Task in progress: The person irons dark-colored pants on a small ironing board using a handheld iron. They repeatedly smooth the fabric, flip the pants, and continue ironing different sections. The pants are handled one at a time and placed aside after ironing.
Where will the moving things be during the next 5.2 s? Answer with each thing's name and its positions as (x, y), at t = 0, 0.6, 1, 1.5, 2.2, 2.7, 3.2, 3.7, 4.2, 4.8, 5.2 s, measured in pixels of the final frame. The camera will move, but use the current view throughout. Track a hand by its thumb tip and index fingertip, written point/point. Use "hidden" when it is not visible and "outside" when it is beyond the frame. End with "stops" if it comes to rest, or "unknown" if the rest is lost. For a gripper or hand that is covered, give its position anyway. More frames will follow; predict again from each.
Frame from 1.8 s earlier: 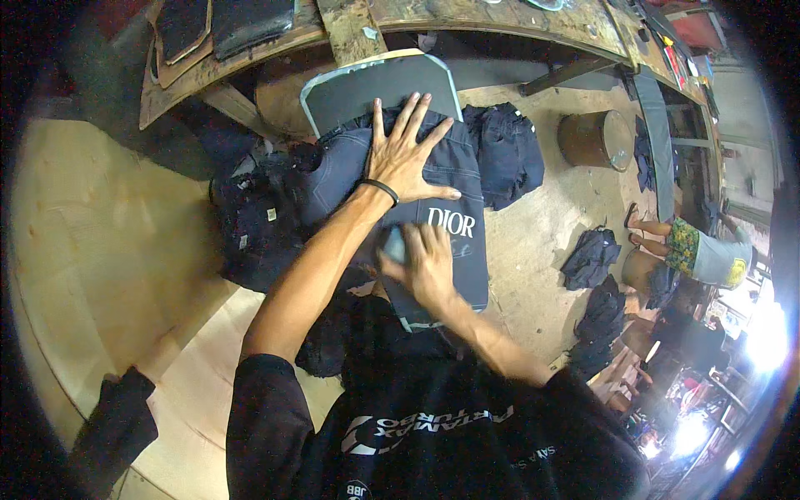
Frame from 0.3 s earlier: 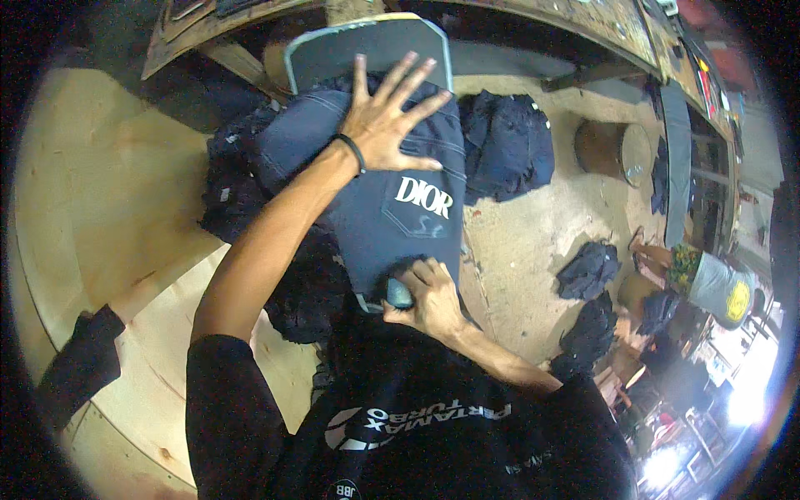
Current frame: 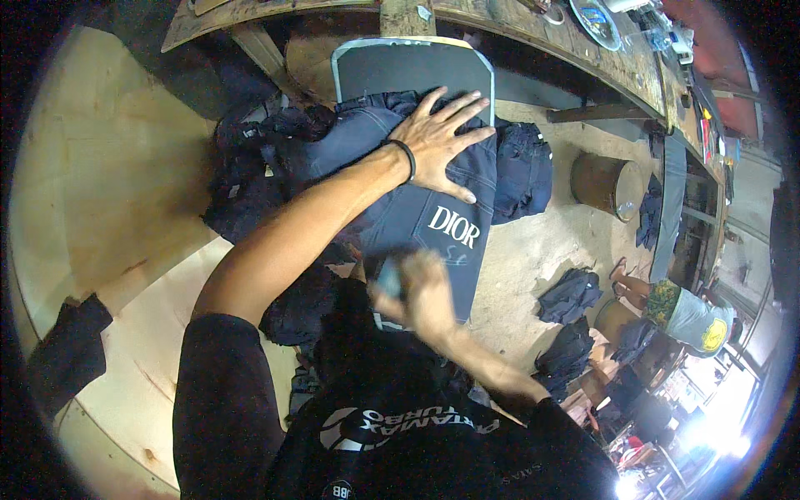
small blue handheld iron: (389, 278) (456, 197) (292, 268) (424, 136) (446, 126) (451, 127) (475, 181) (395, 293) (420, 267) hidden hidden
dark navy DIOR shorts: (412, 206) (405, 213) (390, 234) (383, 187) (373, 175) (375, 176) (412, 195) (414, 194) (416, 193) (375, 165) (391, 303)
left hand: (468, 200)/(493, 130) (390, 234)/(351, 206) (327, 276)/(316, 264) (361, 143)/(314, 134) (397, 183)/(368, 161) (387, 174)/(369, 133) (435, 190)/(412, 112) unknown
right hand: (375, 269)/(397, 243) (434, 225)/(468, 190) (298, 298)/(305, 247) (398, 159)/(442, 123) (424, 138)/(466, 110) (425, 140)/(467, 116) (436, 214)/(471, 177) (390, 305)/(384, 262) (409, 285)/(418, 241) (469, 192)/(473, 193) (480, 353)/(466, 349)

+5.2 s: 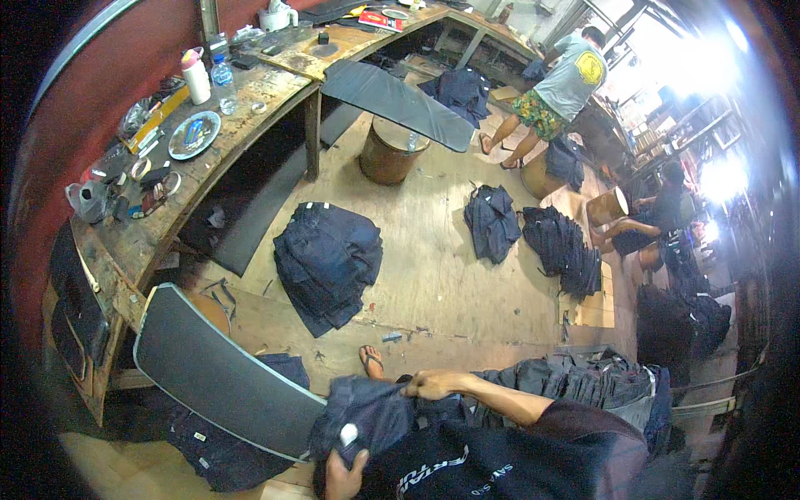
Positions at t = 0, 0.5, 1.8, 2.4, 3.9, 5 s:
dark navy DIOR shorts: (362, 419) (329, 256) (316, 259) stops
dark navy DIOR shorts: (225, 452) (225, 452) (234, 439) (354, 441) (277, 395) (251, 386)
left hand: (367, 459)/(348, 449) (260, 360)/(228, 347) (204, 455)/(196, 460) (334, 438)/(330, 434) (265, 392)/(229, 373) (227, 418)/(237, 412)
right hand: (403, 394)/(404, 398) (361, 284)/(375, 265) (391, 366)/(392, 353) (372, 428)/(345, 424) (286, 372)/(291, 336) (265, 367)/(288, 362)

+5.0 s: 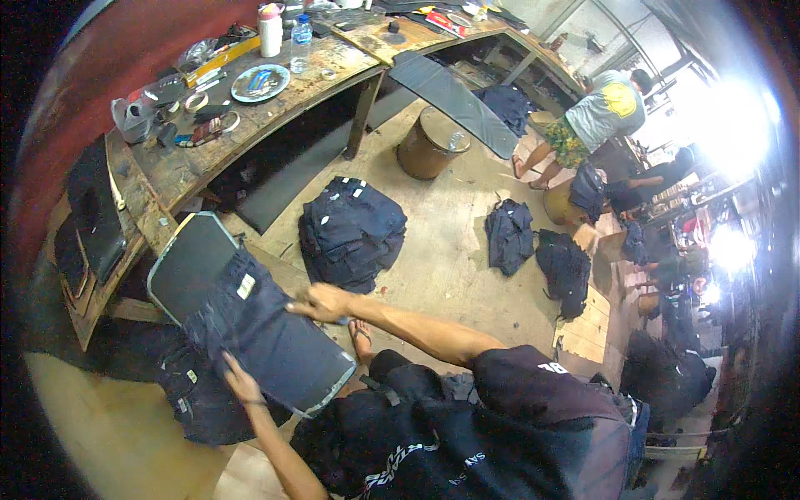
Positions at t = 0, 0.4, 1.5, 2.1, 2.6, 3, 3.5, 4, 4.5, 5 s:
small blue handheld iron: (340, 320) (352, 334) (372, 341) (294, 363) (259, 358) (307, 375) (283, 377) (287, 364) (251, 263) (254, 344)
dark navy DIOR shorts: (265, 335) (251, 325) (272, 335) (264, 329) (258, 322) (262, 324) (263, 327) (298, 348) (261, 330) (242, 310)
left hand: (230, 363)/(239, 360) (264, 331)/(239, 321) (259, 320)/(244, 300) (249, 295)/(205, 277) (254, 294)/(211, 260) (252, 295)/(209, 265) (253, 293)/(212, 263) (300, 392)/(277, 388) (247, 298)/(190, 327) (242, 273)/(190, 238)
right hand: (293, 313)/(313, 315) (307, 346)/(320, 324) (315, 337)/(328, 306) (293, 380)/(279, 351) (263, 376)/(246, 352) (301, 378)/(284, 360) (282, 381)/(269, 368) (278, 386)/(262, 352) (242, 278)/(247, 244) (251, 350)/(233, 331)

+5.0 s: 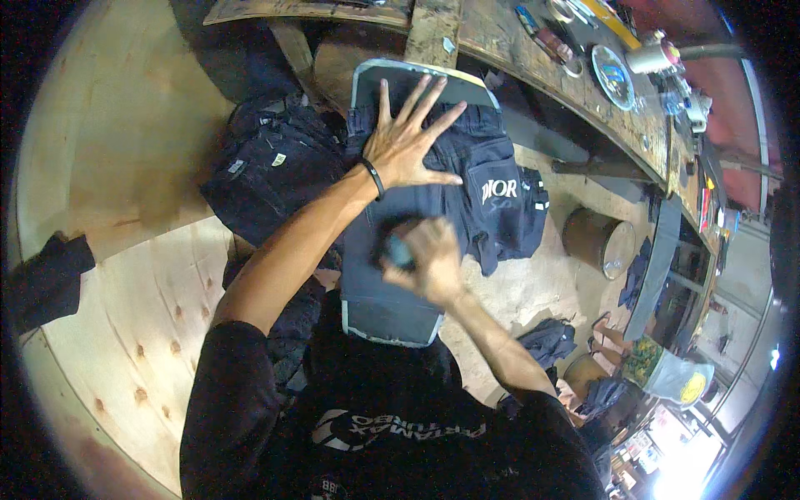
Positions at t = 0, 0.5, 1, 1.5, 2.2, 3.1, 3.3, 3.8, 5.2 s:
small blue handheld iron: (399, 250) (394, 266) (450, 229) (423, 276) (374, 310) (373, 332) (372, 294) (466, 225) (388, 327)
dark navy DIOR shorts: (419, 206) (418, 210) (416, 213) (417, 216) (425, 213) (362, 311) (369, 285) (388, 226) (403, 230)
left hand: (457, 181)/(464, 99) (455, 183)/(461, 111) (458, 173)/(428, 85) (463, 172)/(437, 91) (468, 172)/(442, 94) (298, 302)/(294, 301) (310, 258)/(312, 233) (455, 213)/(480, 137) (450, 206)/(474, 137)
right hand: (386, 247)/(397, 218) (387, 281)/(397, 255) (433, 243)/(456, 221) (401, 289)/(415, 270) (366, 303)/(377, 282) (357, 329)/(363, 302) (350, 308)/(391, 281) (446, 220)/(496, 206) (388, 341)/(388, 310)

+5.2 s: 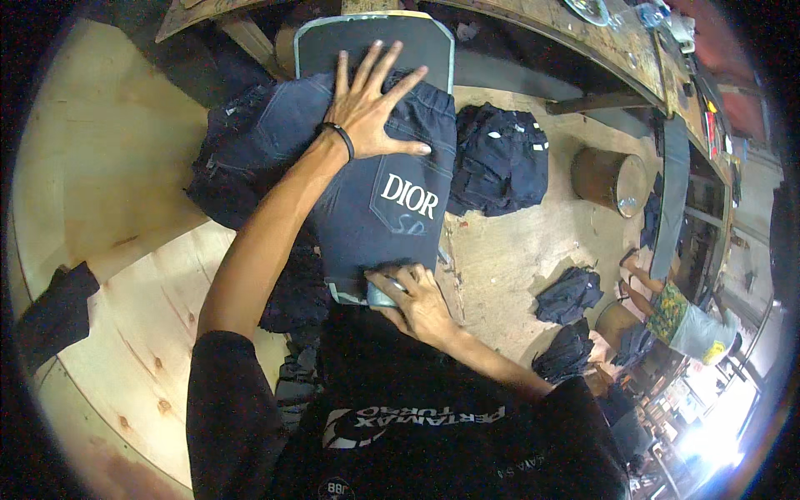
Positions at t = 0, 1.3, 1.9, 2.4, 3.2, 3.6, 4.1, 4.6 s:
small blue handheld iron: (381, 290) (427, 86) (435, 133) (356, 265) (352, 255) (463, 201) (533, 339) (475, 310)
dark navy DIOR shorts: (375, 181) (396, 173) (394, 166) (413, 173) (421, 180) (405, 169) (508, 274) (511, 157)
dark navy denim shorts: (228, 185) (228, 185) (228, 185) (228, 185) (228, 185) (228, 185) (228, 185) (268, 172)
left hand: (422, 147)/(428, 68) (391, 159)/(353, 139) (377, 150)/(330, 112) (387, 139)/(339, 46) (389, 128)/(343, 45) (340, 202)/(315, 173) (497, 315)/(493, 263) (252, 166)/(226, 156)
right hand: (386, 306)/(378, 272) (406, 89)/(446, 69) (398, 162)/(431, 134) (349, 276)/(336, 238) (340, 259)/(344, 223) (445, 162)/(455, 161) (551, 303)/(549, 302) (469, 291)/(490, 282)

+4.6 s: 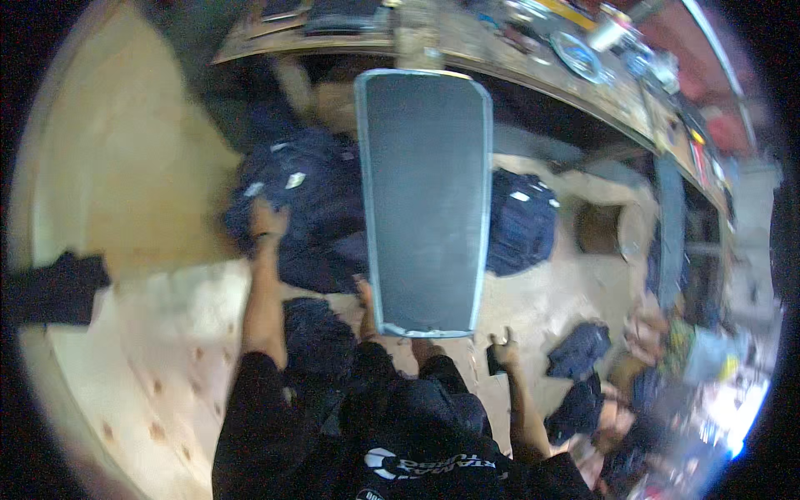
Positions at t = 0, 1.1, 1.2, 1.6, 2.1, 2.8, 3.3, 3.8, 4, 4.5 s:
small blue handheld iron: (495, 359) hidden hidden (499, 271) (457, 244) (392, 203) (385, 262) (415, 200) (441, 147) (453, 117)
dark navy denim shorts: (300, 215) (440, 285) (442, 285) (423, 212) (411, 187) (420, 153) (414, 162) (419, 161) (413, 165) (407, 168)
left hand: (286, 208)/(260, 194) (445, 249)/(430, 235) (450, 281)/(439, 261) (465, 186)/(445, 127) (435, 166)/(410, 133) (446, 125)/(440, 69) (453, 106)/(428, 80) (452, 102)/(423, 78) (450, 100)/(418, 80) (387, 161)/(350, 146)
right hand: (489, 340)/(508, 332) (483, 266)/(499, 251) (478, 275)/(494, 264) (479, 220)/(501, 214) (456, 215)/(471, 215) (383, 237)/(399, 194) (380, 263)/(385, 231) (399, 221)/(411, 192) (412, 206)/(429, 177) (439, 149)/(467, 119)

